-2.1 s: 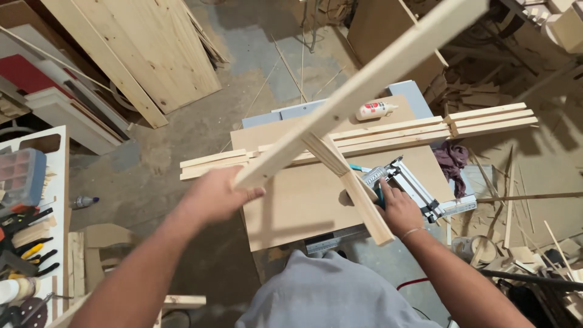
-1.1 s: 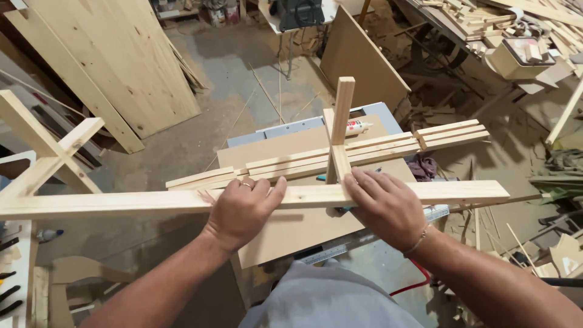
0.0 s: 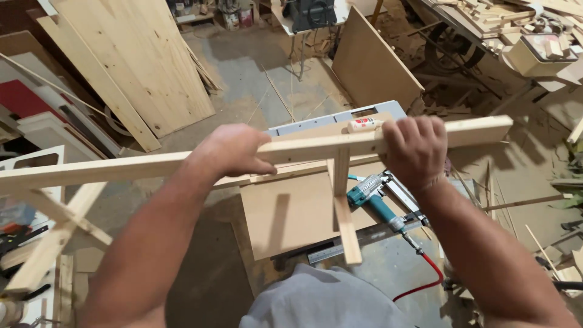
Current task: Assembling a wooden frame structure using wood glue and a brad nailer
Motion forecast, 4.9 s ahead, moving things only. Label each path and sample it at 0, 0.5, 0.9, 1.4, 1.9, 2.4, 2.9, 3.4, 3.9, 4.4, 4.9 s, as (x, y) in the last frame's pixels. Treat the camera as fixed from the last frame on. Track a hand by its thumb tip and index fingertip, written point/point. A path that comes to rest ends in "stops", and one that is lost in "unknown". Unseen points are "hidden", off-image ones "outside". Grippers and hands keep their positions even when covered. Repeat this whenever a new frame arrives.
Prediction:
wooden frame with cross pieces: (228, 159) (251, 134) (272, 169) (306, 185) (333, 188) (338, 190) (331, 184) (317, 185) (317, 181) stops
teal brad nailer: (381, 200) (381, 200) (381, 200) (403, 182) (460, 183) (438, 207) (404, 189) (385, 183) (378, 185) (375, 192) (375, 192)
long notched wooden slat: (305, 164) (305, 164) (305, 164) (305, 164) (305, 164) (305, 164) (305, 164) (305, 164) (305, 164) (305, 164) (344, 126)
left hand: (271, 172)/(266, 154) (245, 131)/(244, 136) (275, 179)/(261, 172) (313, 193)/(297, 190) (338, 197)/(324, 193) (348, 198)/(333, 190) (349, 188)/(338, 179) (313, 195)/(303, 188) (302, 195)/(296, 187) (300, 192)/(296, 186) (303, 191)/(299, 181)
right hand: (391, 134)/(389, 128) (384, 131)/(408, 123) (420, 173)/(413, 169) (375, 217)/(386, 207) (427, 223)/(441, 215) (420, 245)/(429, 236) (385, 221)/(397, 212) (371, 206)/(385, 202) (374, 205)/(383, 193) (358, 172)/(365, 164) (335, 151)/(335, 145)

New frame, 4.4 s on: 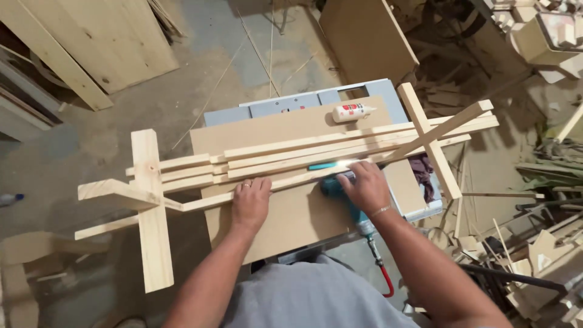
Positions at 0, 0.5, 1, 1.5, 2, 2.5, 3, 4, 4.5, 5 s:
wooden frame with cross pieces: (293, 180) (292, 180) (294, 180) (302, 177) (309, 176) (311, 175) (307, 177) (290, 180) stops
long notched wooden slat: (305, 143) (310, 145) (316, 139) (299, 105) (290, 80) (282, 58) outside (288, 130) (293, 129) (295, 125)
left hand: (271, 194)/(266, 188) (274, 192)/(271, 181) (269, 193)/(266, 180) (266, 191)/(264, 182) (264, 187)/(264, 182) (264, 186)/(263, 183) (264, 188)/(263, 182) (252, 193)/(260, 188) stops
right hand: (339, 176)/(348, 167) (315, 144)/(315, 136) (311, 133)/(310, 130) (282, 116)/(285, 95) (283, 89)/(278, 69) (286, 70)/(278, 46) (316, 6)/outside (285, 157)/(278, 128) (290, 158)/(289, 134) (296, 149)/(291, 124)

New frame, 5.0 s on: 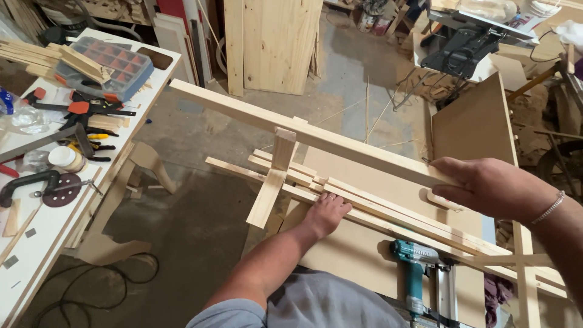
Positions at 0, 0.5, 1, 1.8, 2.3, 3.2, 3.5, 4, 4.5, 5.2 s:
wooden frame with cross pieces: (373, 223) (375, 223) (375, 223) (375, 223) (365, 218) (354, 213) (352, 211) (356, 212) (414, 223) (417, 229)
long notched wooden slat: (428, 178) (439, 175) (442, 190) (424, 174) (401, 167) (399, 165) (401, 166) (401, 173) (441, 186) (511, 206)
left hand: (338, 209)/(345, 211) (350, 176)/(342, 143) (296, 149)/(278, 131) (284, 142)/(283, 121) (271, 140)/(271, 118) (273, 143)/(279, 134) (275, 143)/(277, 131) (278, 152)/(272, 134) (313, 155)/(297, 135) (545, 238)/(535, 217)
right hand: (436, 192)/(437, 173) (437, 194)/(431, 174) (430, 196)/(423, 173) (378, 178)/(380, 147) (299, 147)/(312, 123) (299, 150)/(307, 127) (301, 148)/(305, 125) (296, 154)/(298, 127) (468, 202)/(491, 199) (553, 231)/(547, 229)

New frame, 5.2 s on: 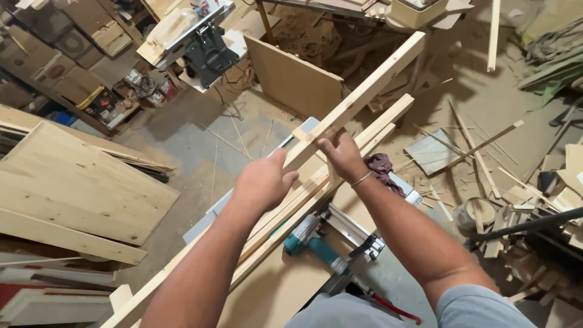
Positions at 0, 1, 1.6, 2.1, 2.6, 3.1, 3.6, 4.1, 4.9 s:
wooden frame with cross pieces: (278, 235) (284, 230) (271, 245) (271, 245) (271, 245) (264, 254) (277, 241) (285, 234) (279, 237)
long notched wooden slat: (260, 187) (273, 182) (245, 212) (207, 235) (183, 251) (170, 273) (185, 259) (207, 245) (184, 262)
left hand: (297, 176)/(282, 169) (311, 166)/(296, 160) (242, 227)/(229, 224) outside outside outside (167, 304)/(165, 302) (176, 296)/(171, 288) (158, 301)/(150, 289)
right hand: (317, 142)/(323, 136) (324, 145)/(334, 150) (337, 143)/(342, 133) unknown

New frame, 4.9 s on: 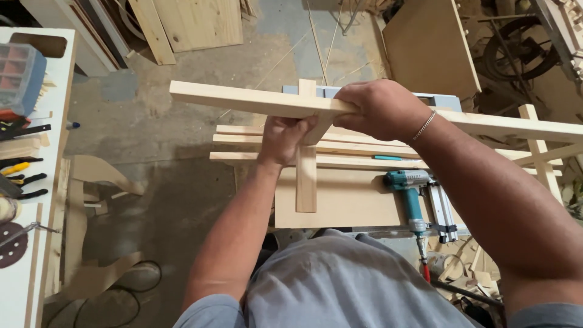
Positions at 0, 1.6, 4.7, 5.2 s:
long notched wooden slat: (446, 121) (472, 128) (469, 108) (475, 114)
left hand: (313, 124)/(311, 107) (281, 108)/(278, 104) (347, 94)/(333, 84) (345, 104)/(332, 92)
right hand: (336, 121)/(341, 106) outside unknown

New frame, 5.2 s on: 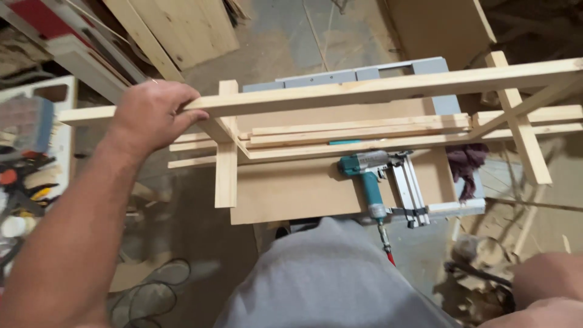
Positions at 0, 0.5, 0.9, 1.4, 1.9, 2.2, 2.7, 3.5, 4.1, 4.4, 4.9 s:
wooden frame with cross pieces: (355, 148) (355, 148) (355, 148) (335, 146) (330, 145) (326, 147) (326, 148) (316, 146) (299, 142) (274, 134) (274, 134)
long notched wooden slat: (364, 91) (327, 84) (329, 98) (347, 97) (356, 93) (350, 94) (351, 98) (364, 78) (315, 13) (371, 104) (361, 253)
left hand: (206, 114)/(193, 104) (179, 120)/(168, 104) (201, 152)/(191, 155) (233, 128)/(229, 132) (232, 127)/(227, 128) (232, 130)/(227, 132) (232, 136)/(229, 139) (236, 144)/(212, 131) (229, 153)/(207, 137) (199, 160)/(188, 141) (107, 217)/(173, 207)

